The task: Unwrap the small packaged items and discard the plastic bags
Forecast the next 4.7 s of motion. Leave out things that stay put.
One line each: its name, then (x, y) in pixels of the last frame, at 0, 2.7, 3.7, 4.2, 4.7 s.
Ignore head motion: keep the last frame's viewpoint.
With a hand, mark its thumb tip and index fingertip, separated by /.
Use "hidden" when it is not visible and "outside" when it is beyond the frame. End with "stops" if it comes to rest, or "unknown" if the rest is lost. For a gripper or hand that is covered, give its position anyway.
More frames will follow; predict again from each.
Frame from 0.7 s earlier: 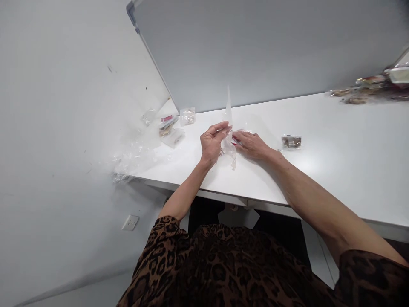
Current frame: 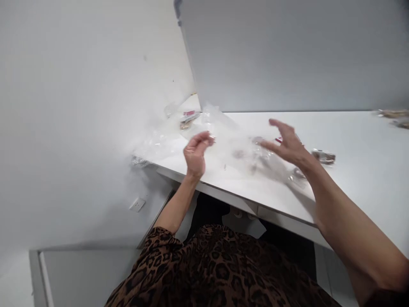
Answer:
clear plastic outer bag: (217, 132) (150, 81) hidden hidden hidden
crumpled clear plastic bags: (152, 147) (152, 147) (152, 141) (153, 138) (165, 146)
left hand: (209, 137)/(208, 134) (164, 111)/(149, 99) (161, 141)/(165, 142) (153, 145)/(142, 144) (156, 153)/(156, 154)
right hand: (259, 145)/(267, 125) (224, 168)/(224, 156) (244, 175)/(245, 170) (248, 177)/(250, 174) (246, 175)/(248, 172)

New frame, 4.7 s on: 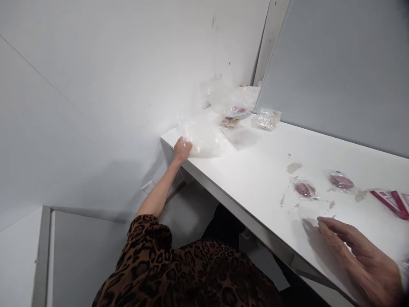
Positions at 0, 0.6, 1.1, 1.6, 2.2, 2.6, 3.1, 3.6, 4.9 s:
crumpled clear plastic bags: (201, 138) (281, 272) (211, 45) (214, 94) stops
red and white card packets: (393, 202) (393, 202) (393, 202) (393, 202) (393, 202) (393, 202) (393, 202) (393, 202) (392, 185)
left hand: (189, 143)/(189, 145) (263, 274)/(271, 221) (242, 94)/(234, 76) (284, 175)/(285, 166) (306, 179)/(302, 168) (304, 178)/(307, 169) (305, 177)/(305, 169) (304, 175)/(301, 169) (316, 191)/(308, 172)

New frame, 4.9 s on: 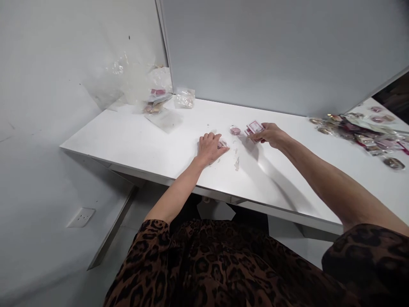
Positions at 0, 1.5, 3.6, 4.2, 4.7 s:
left hand: (227, 148)/(220, 136) (222, 145)/(218, 137) (259, 149)/(263, 142) (242, 145)/(250, 141) (174, 128)/(176, 125)

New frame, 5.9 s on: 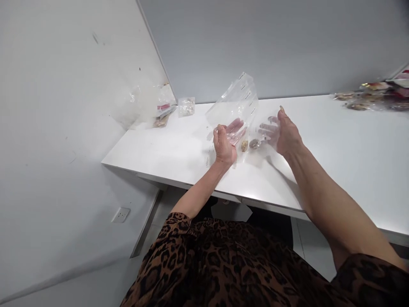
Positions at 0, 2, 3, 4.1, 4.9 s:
flat clear bag with printed marks: (235, 107) (220, 147) (118, 81) (143, 88) (143, 88)
folded clear bangle bag: (187, 107) (187, 107) (187, 107) (228, 127) (249, 141)
left hand: (219, 124)/(229, 119) (238, 161)/(233, 151) (161, 118)/(159, 111) (227, 136)/(227, 139) (228, 129)/(227, 121)

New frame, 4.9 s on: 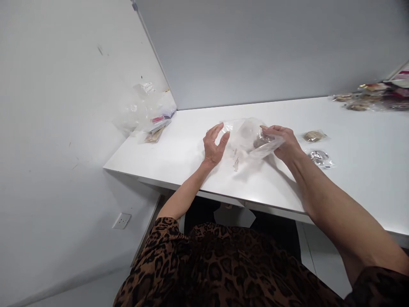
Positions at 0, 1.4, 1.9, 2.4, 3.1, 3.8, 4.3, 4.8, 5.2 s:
folded clear bangle bag: (249, 143) (257, 132) (261, 147) (253, 140) (251, 169) (244, 173) (216, 174) (220, 170) (232, 171)
gold bangle packet: hidden (246, 130) (256, 140) (230, 135) (286, 130) stops
gold bangle packet: hidden hidden hidden hidden hidden hidden (274, 142) (288, 142) (299, 141)
left hand: (228, 132)/(227, 124) (235, 140)/(237, 138) (241, 147)/(238, 139) (227, 147)/(227, 131) (227, 171)/(223, 150) (212, 173)/(209, 160) (181, 170)/(175, 162) (189, 171)/(185, 162) (218, 172)/(210, 160)
right hand: (258, 127)/(267, 133) (277, 118)/(284, 123) (291, 113)/(294, 118) (301, 118)/(301, 113) (256, 146)/(254, 145) (258, 139)/(256, 136) (268, 144)/(264, 139) (259, 138)/(266, 143) (236, 157)/(237, 153)

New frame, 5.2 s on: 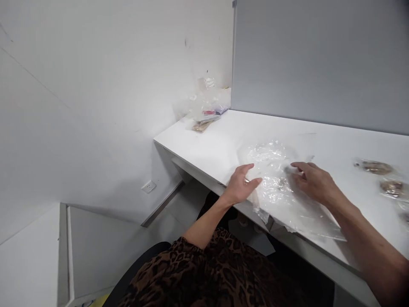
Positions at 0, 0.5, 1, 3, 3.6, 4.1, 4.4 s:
folded clear bangle bag: (281, 183) (271, 188) (163, 35) hidden hidden hidden hidden
clear bag with purple item: (221, 110) (221, 110) (221, 110) (226, 107) (315, 156) (295, 151) (289, 152)
left hand: (262, 179)/(255, 164) (267, 191)/(263, 170) (194, 79)/(176, 63) (230, 116)/(230, 116) (290, 174)/(287, 179) (265, 143)/(265, 144) (261, 139)/(263, 139)
right hand: (286, 173)/(288, 170) (277, 180)/(268, 171) (288, 174)/(279, 169) (285, 182)/(276, 174) (347, 150)/(350, 147) (313, 157)/(307, 165) (294, 161)/(317, 138)

